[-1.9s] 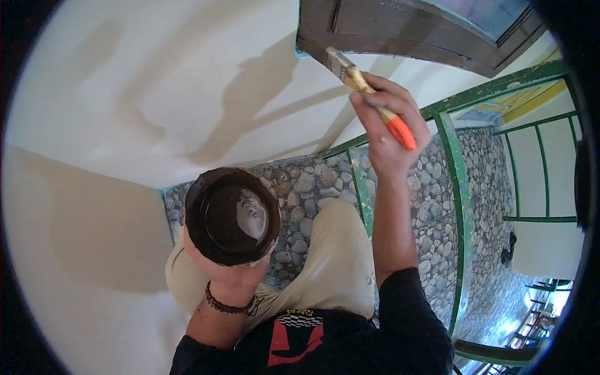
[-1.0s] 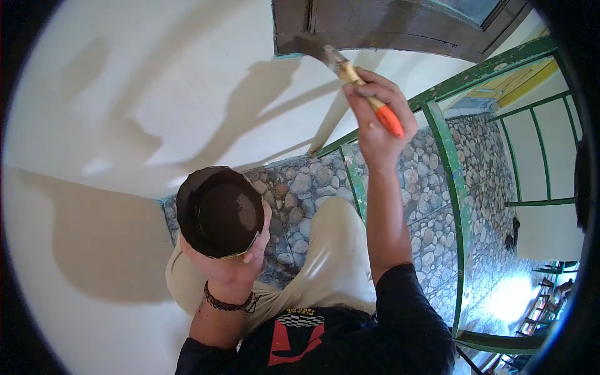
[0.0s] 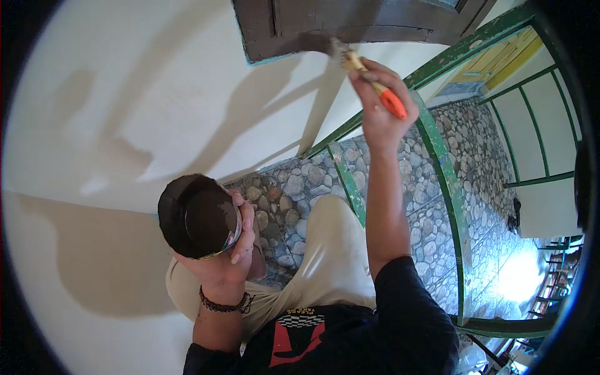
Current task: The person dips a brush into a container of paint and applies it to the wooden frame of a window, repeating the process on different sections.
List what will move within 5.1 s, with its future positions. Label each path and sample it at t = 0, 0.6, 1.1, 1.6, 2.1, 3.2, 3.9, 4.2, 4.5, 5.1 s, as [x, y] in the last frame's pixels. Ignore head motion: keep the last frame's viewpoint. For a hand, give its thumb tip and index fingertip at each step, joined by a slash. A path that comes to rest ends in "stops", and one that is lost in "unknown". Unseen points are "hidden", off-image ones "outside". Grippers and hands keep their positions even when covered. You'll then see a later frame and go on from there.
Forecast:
paintbrush with orange-tipped wooden handle: [356, 66] [388, 69] [389, 66] [397, 59] [388, 62] [422, 68] [414, 70] [375, 68] [372, 65] [416, 96]
small can of brown paint: [200, 217] [201, 214] [203, 215] [207, 212] [208, 210] [214, 206] [219, 203] [216, 203] stops
left hand: [159, 220]/[216, 181] [160, 218]/[215, 177] [166, 213]/[219, 175] [171, 209]/[225, 173] [187, 203]/[225, 178] [195, 197]/[231, 172] [200, 194]/[235, 171] [185, 196]/[230, 170] [193, 200]/[229, 174] [182, 202]/[221, 177]
right hand: [352, 79]/[363, 75] [386, 78]/[396, 77] [382, 73]/[388, 68] [382, 70]/[388, 66] [385, 71]/[392, 64] [408, 72]/[416, 66] [397, 76]/[407, 70] [373, 77]/[381, 72] [369, 78]/[378, 71] [417, 109]/[425, 107]

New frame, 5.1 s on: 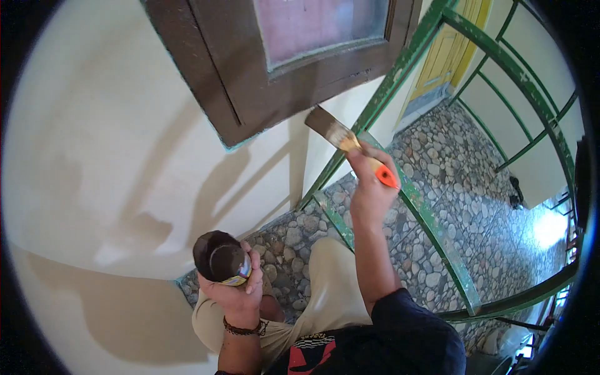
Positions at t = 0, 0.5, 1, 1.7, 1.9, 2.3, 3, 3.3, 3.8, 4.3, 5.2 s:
paintbrush with orange-tipped wooden handle: [352, 145] [360, 129] [394, 93] [392, 4] [396, 8] [386, 13] [388, 10] [386, 12] [378, 15] [378, 13] [375, 23]
small can of brown paint: [222, 259] [243, 223] [144, 173] [108, 193] [109, 219] [106, 207] [108, 214] [101, 203] [102, 204] [102, 218] [94, 237]
left hand: [200, 259]/[225, 238] [211, 200]/[243, 194] [149, 134]/[199, 140] [118, 150]/[164, 159] [112, 170]/[156, 176] [111, 165]/[154, 166] [111, 172]/[151, 177] [107, 163]/[147, 169] [104, 166]/[144, 170] [105, 177]/[146, 181] [98, 189]/[140, 195]
right hand: [354, 155]/[361, 151] [370, 144]/[378, 140] [401, 99]/[408, 100] [383, 5]/[392, 5] [392, 6]/[400, 9] [384, 10]/[391, 17] [386, 7]/[394, 11] [384, 7]/[391, 12] [377, 12]/[384, 18] [378, 9]/[384, 17] [371, 22]/[378, 28]

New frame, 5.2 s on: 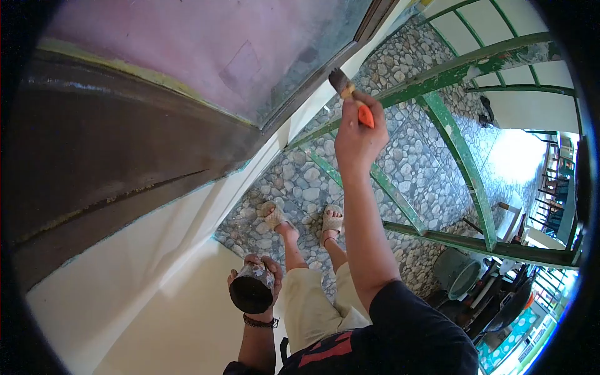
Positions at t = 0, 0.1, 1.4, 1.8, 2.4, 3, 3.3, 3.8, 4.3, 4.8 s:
paintbrush with orange-tipped wooden handle: [350, 96] [339, 94] [297, 149] [302, 139] [297, 158] [292, 165] [343, 160] [410, 199] [445, 97] outside
small can of brown paint: [252, 289] [253, 290] [265, 295] [265, 297] [265, 297] [270, 294] [268, 295] [279, 285] [275, 273] [265, 269]
left hand: [225, 270]/[254, 262] [227, 272]/[255, 263] [240, 278]/[267, 271] [240, 279]/[267, 272] [240, 281]/[268, 272] [246, 276]/[273, 271] [245, 276]/[271, 270] [254, 267]/[283, 260] [248, 252]/[277, 247] [240, 248]/[269, 245]
right hand: [347, 100]/[351, 97] [343, 97]/[348, 93] [304, 153]/[307, 146] [304, 147]/[308, 139] [298, 173]/[300, 163] [294, 177]/[295, 165] [344, 171]/[347, 161] [424, 201]/[416, 198] [439, 125]/[454, 110] [457, 1]/outside

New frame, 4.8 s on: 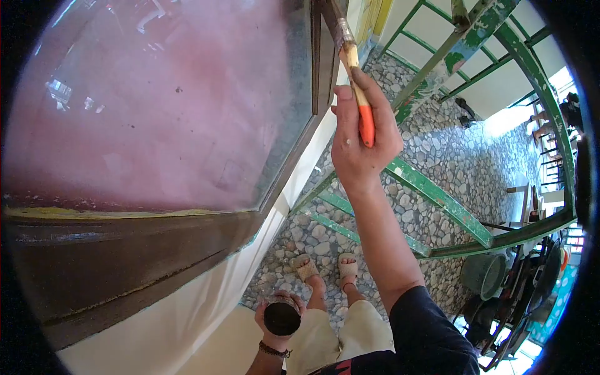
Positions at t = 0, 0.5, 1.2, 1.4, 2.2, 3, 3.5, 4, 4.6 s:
paintbrush with orange-tipped wooden handle: [352, 67] [338, 82] [335, 92] [338, 99] [332, 98] [322, 118] [318, 130] stops
small can of brown paint: [281, 315] [281, 311] [280, 311] [280, 311] [280, 310] [277, 308] [274, 306] stops
left hand: [259, 302]/[281, 296] [256, 297]/[281, 291] [261, 298]/[278, 291] [261, 297]/[278, 290] [258, 296]/[278, 289] [256, 293]/[277, 285] [255, 291]/[277, 285] stops
right hand: [346, 89]/[359, 72] [334, 104]/[344, 90] [332, 112]/[341, 99] [337, 115]/[344, 102] [330, 117]/[337, 104] [322, 135]/[326, 122] [316, 145]/[319, 130] [312, 143]/[316, 129] [312, 142]/[314, 131]

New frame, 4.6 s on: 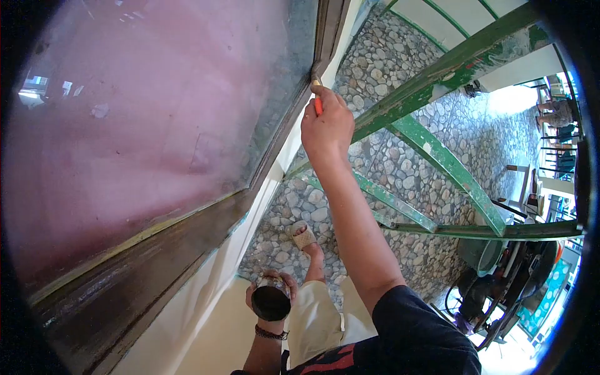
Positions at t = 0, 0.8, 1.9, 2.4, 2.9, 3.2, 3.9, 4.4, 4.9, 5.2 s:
paintbrush with orange-tipped wooden handle: [317, 87] [323, 89] [408, 240] [389, 119] [338, 74] [355, 83] [359, 72] [332, 117] [372, 103] [366, 205]
small can of brown paint: [271, 299] [271, 301] [323, 339] [331, 320] [337, 281] [336, 280] [335, 284] [339, 279] [337, 287] [326, 302]
left hand: [246, 283]/[272, 274] [246, 284]/[273, 276] [310, 327]/[324, 318] [309, 315]/[328, 305] [313, 275]/[332, 262] [312, 276]/[329, 262] [311, 278]/[328, 266] [316, 274]/[335, 263] [314, 283]/[332, 269] [304, 295]/[322, 284]
right hand: [315, 103]/[316, 89] [315, 107]/[321, 89] [417, 248]/[415, 239] [409, 124]/[402, 120] [362, 81]/[360, 80] [378, 92]/[375, 91] [384, 77]/[377, 75] [355, 112]/[350, 115] [389, 111]/[384, 110] [387, 215]/[381, 210]

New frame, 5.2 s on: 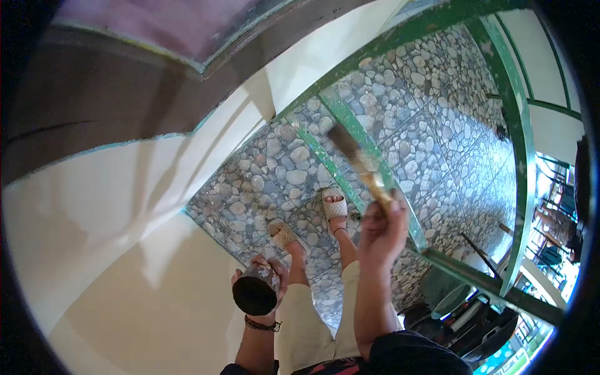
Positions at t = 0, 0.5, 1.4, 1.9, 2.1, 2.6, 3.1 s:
paintbrush with orange-tipped wooden handle: [367, 175] [332, 57] [314, 72] [280, 90] [287, 114] [282, 191] hidden
small can of brown paint: [256, 291] [217, 302] [229, 299] [229, 299] [227, 301] [216, 320] outside
left hand: [231, 269]/[260, 264] [198, 282]/[219, 278] [207, 279]/[231, 275] [207, 280]/[231, 277] [206, 280]/[229, 276] [199, 301]/[219, 299] outside
right hand: [395, 203]/[386, 192] [329, 70]/[335, 67] [327, 84]/[326, 77] [292, 102]/[292, 96] [293, 128]/[291, 121] [307, 199]/[298, 196] unknown

